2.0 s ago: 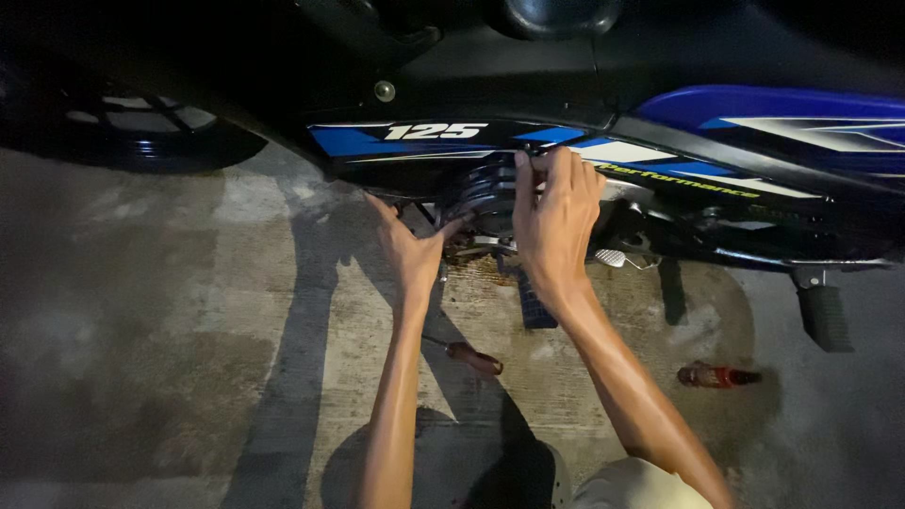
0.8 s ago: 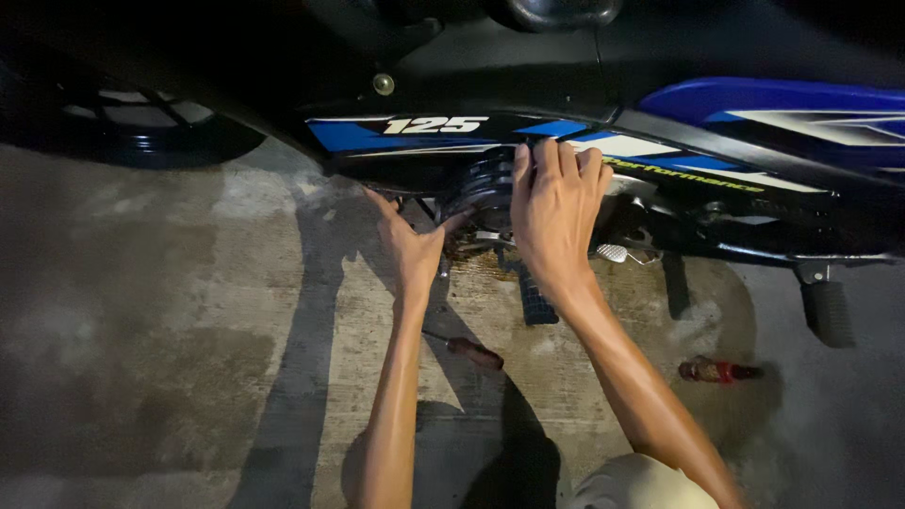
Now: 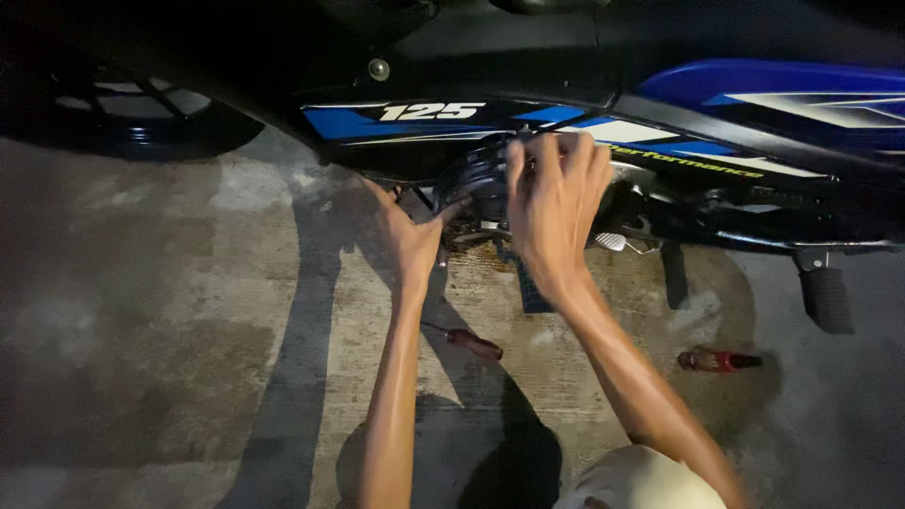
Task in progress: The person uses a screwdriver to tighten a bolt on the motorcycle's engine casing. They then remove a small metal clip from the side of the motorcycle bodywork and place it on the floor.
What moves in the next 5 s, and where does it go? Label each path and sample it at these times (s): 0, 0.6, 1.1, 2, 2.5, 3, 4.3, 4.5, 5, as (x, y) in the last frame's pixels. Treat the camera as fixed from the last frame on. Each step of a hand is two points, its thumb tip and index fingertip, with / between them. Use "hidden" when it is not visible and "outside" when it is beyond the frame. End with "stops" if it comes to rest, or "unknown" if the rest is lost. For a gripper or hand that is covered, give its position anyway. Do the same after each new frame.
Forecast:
orange and black screwdriver: (464, 338) (458, 332) (458, 339) (553, 285) (562, 290) (556, 272) (550, 270) stops
left hand: (461, 205)/(364, 179) (469, 201)/(363, 174) (474, 196)/(369, 168) (478, 207)/(435, 197) (465, 207)/(432, 224) (453, 209)/(372, 183) (469, 215)/(440, 218) (476, 218)/(451, 210) (465, 215)/(373, 197)
right hand: (513, 153)/(531, 159) (476, 354)/(472, 333) (466, 353)/(466, 341) (552, 324)/(534, 306) (548, 311)/(538, 303) (537, 299)/(530, 289) (546, 294)/(509, 286) (518, 290)/(509, 285) (518, 287)/(502, 288)

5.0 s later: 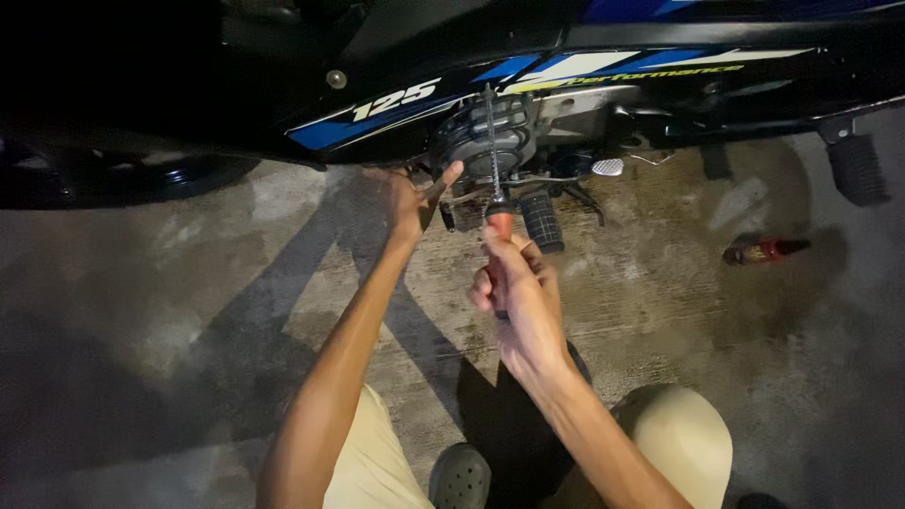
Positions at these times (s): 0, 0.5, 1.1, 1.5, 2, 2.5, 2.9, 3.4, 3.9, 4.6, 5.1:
left hand: (458, 172)/(376, 178) (467, 169)/(381, 153) (465, 168)/(392, 166) (463, 174)/(432, 177) (462, 170)/(418, 168) (463, 164)/(417, 154) (460, 168)/(417, 179) (460, 165)/(372, 161) (457, 169)/(413, 181) (461, 168)/(370, 170) (461, 171)/(420, 177)
right hand: (490, 230)/(481, 235) (500, 229)/(493, 238) (500, 234)/(485, 244) (499, 227)/(487, 238) (494, 229)/(485, 237) (502, 229)/(487, 238) (494, 228)/(485, 232) (508, 227)/(480, 234) (517, 222)/(480, 235) stops

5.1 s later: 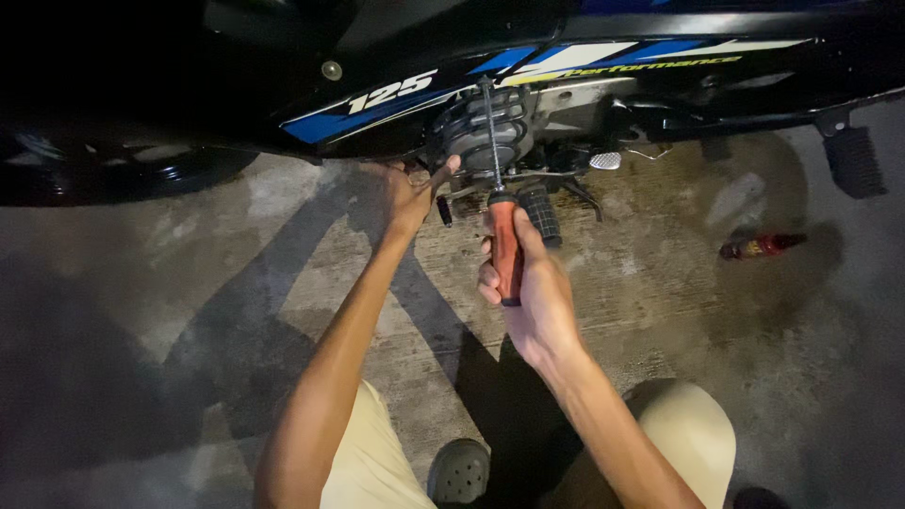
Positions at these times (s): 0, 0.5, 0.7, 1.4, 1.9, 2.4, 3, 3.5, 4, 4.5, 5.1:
left hand: (459, 168)/(418, 175) (459, 167)/(423, 144) (461, 164)/(425, 172) (452, 169)/(416, 159) (453, 167)/(413, 156) (453, 166)/(390, 161) (449, 165)/(427, 156) (454, 168)/(398, 161) (461, 166)/(388, 151) (454, 166)/(432, 156) (456, 165)/(407, 145)

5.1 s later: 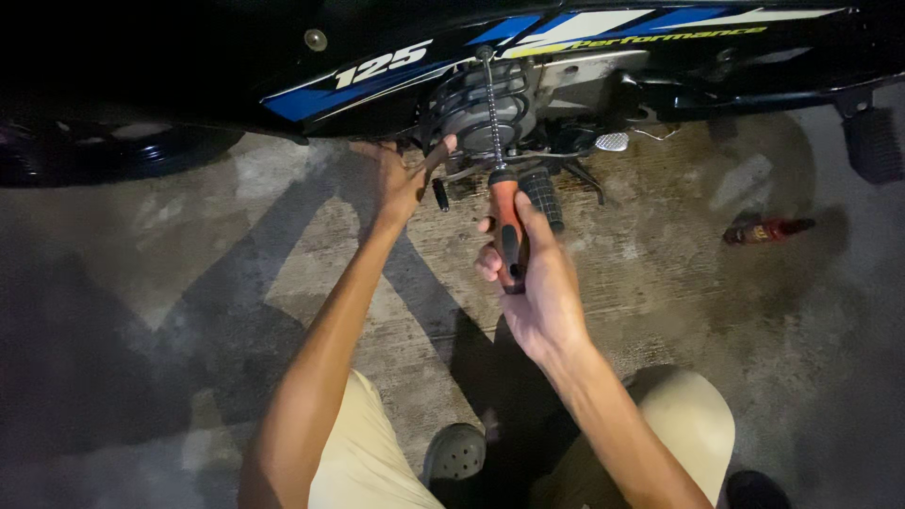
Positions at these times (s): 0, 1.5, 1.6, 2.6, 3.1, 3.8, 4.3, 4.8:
orange and black screwdriver: (502, 180) (504, 179) (504, 180) (475, 175) (481, 178) (490, 184) (490, 179) (496, 177)
small metal bolt: (485, 54) (488, 52) (486, 54) (446, 58) (457, 57) (471, 55) stops
left hand: (455, 144)/(405, 123) (459, 143)/(375, 136) (451, 147)/(428, 130) (370, 139)/(385, 128) (360, 138)/(379, 137) (356, 143)/(371, 139) stops
right hand: (520, 199)/(494, 205) (530, 193)/(499, 192) (536, 199)/(495, 194) (495, 193)/(464, 198) (496, 190)/(475, 205) (484, 196)/(483, 206) (486, 203)/(480, 205) (499, 203)/(486, 205)

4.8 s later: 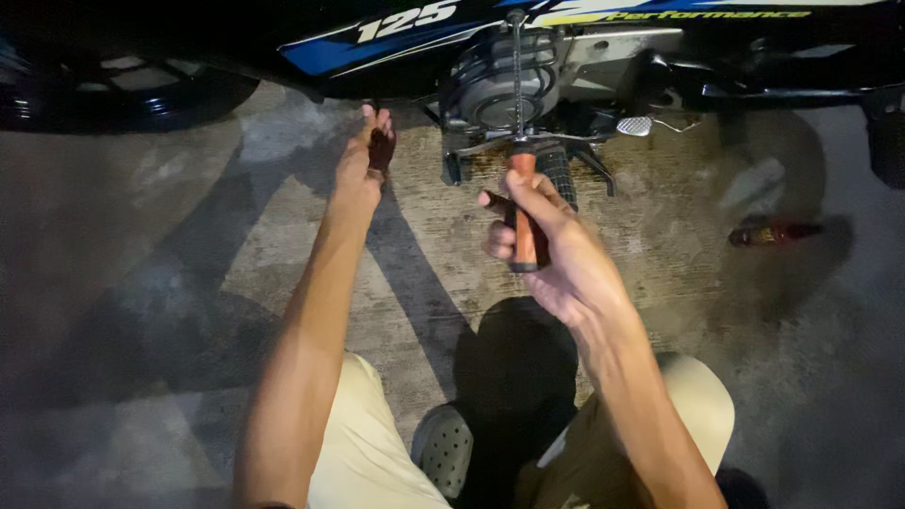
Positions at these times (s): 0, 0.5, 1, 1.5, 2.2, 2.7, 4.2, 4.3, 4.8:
orange and black screwdriver: (522, 151) (515, 148) (535, 149) (533, 148) (547, 145) stops
left hand: (367, 111)/(381, 111) (368, 109)/(384, 112) (366, 112)/(395, 111) (468, 76)/(463, 82) (504, 33)/outside (502, 34)/outside (517, 19)/outside (521, 20)/outside (517, 27)/outside
right hand: (523, 178)/(507, 179) (528, 177)/(500, 184) (559, 166)/(522, 166) (557, 165)/(508, 170) (571, 162)/(523, 169) (575, 164)/(522, 170) (554, 161)/(544, 177) (563, 156)/(541, 174) (550, 159)/(542, 170)

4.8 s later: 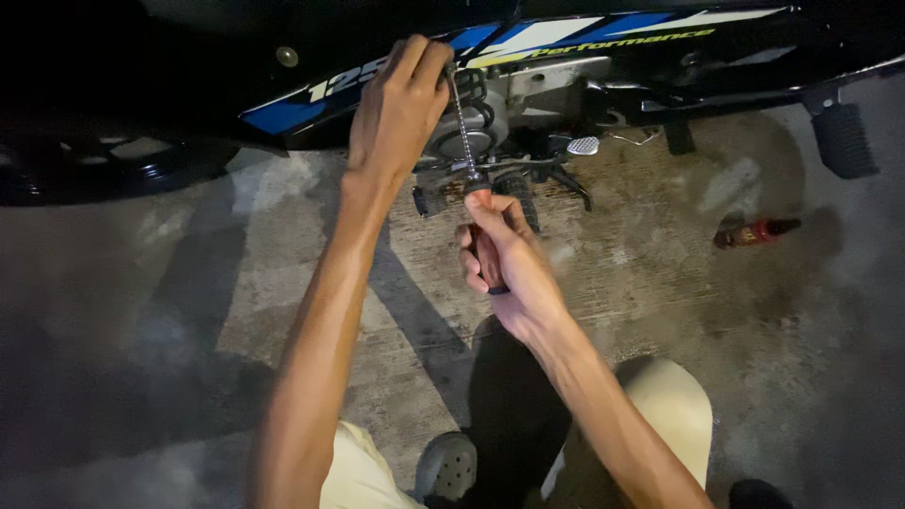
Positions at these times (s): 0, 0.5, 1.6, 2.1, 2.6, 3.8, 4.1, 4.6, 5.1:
right hand: (481, 199)/(478, 209) (481, 196)/(475, 213) (499, 192)/(469, 215) (496, 197)/(465, 211) (493, 198)/(463, 210) (508, 197)/(480, 208) (501, 197)/(478, 211) (501, 196)/(475, 209) (490, 194)/(481, 212)

